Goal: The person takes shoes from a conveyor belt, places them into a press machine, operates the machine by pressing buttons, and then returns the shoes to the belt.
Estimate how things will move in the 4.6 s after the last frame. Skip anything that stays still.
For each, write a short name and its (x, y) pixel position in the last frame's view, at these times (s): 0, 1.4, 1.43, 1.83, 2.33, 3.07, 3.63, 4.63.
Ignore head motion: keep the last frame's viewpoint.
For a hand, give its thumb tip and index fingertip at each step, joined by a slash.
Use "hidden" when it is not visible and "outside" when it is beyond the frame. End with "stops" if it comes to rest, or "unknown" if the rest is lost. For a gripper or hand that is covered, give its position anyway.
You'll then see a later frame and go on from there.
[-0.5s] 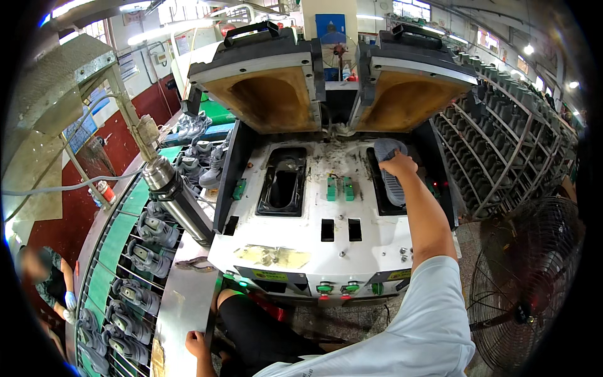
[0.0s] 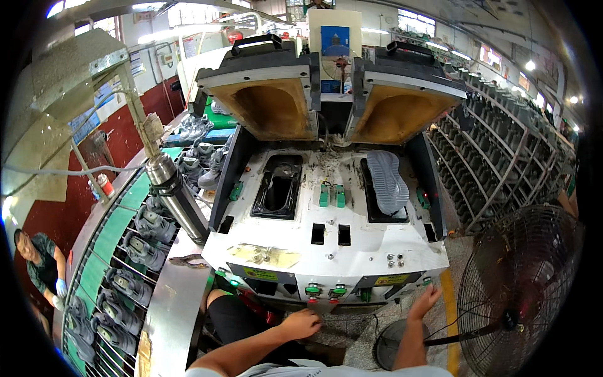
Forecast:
gray sneaker with green last inside: (78, 320) (78, 320) (78, 320) (78, 320) (78, 320) (78, 320) (82, 321) (123, 372)
left hand: (318, 324)/(318, 321) (171, 361)/(176, 367) (171, 361)/(176, 367) (170, 361)/(173, 366) (165, 358)/(169, 359) (89, 339)/(88, 342) (85, 326)/(82, 331) outside
right hand: (431, 282)/(428, 286) (299, 171)/(307, 167) (300, 172)/(307, 168) (292, 174)/(302, 166) (216, 261)/(223, 261) (190, 332)/(194, 331) (176, 331)/(183, 333) (184, 359)/(180, 348)

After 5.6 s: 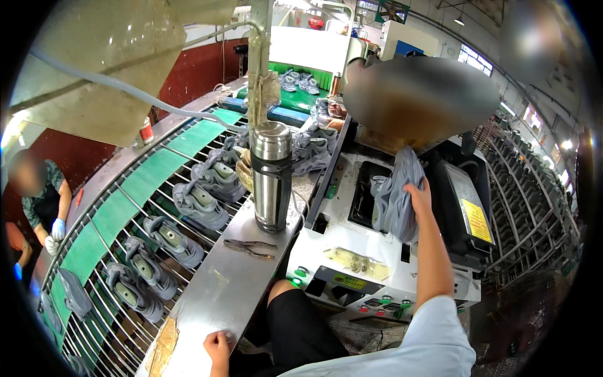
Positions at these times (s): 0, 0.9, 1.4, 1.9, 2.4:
gray sneaker: hidden (459, 226) (461, 217) (457, 219) (481, 227)
gray sneaker with green last inside: (399, 195) (377, 188) (374, 188) hidden hidden
left hand: (224, 334)/(227, 335) (254, 322)/(251, 313) (287, 289)/(290, 287) (197, 360)/(196, 367) (180, 371)/outside
right hand: (404, 187)/(417, 176) (382, 209)/(392, 197) (455, 235)/(469, 223) (451, 219)/(470, 208) (459, 247)/(482, 245)

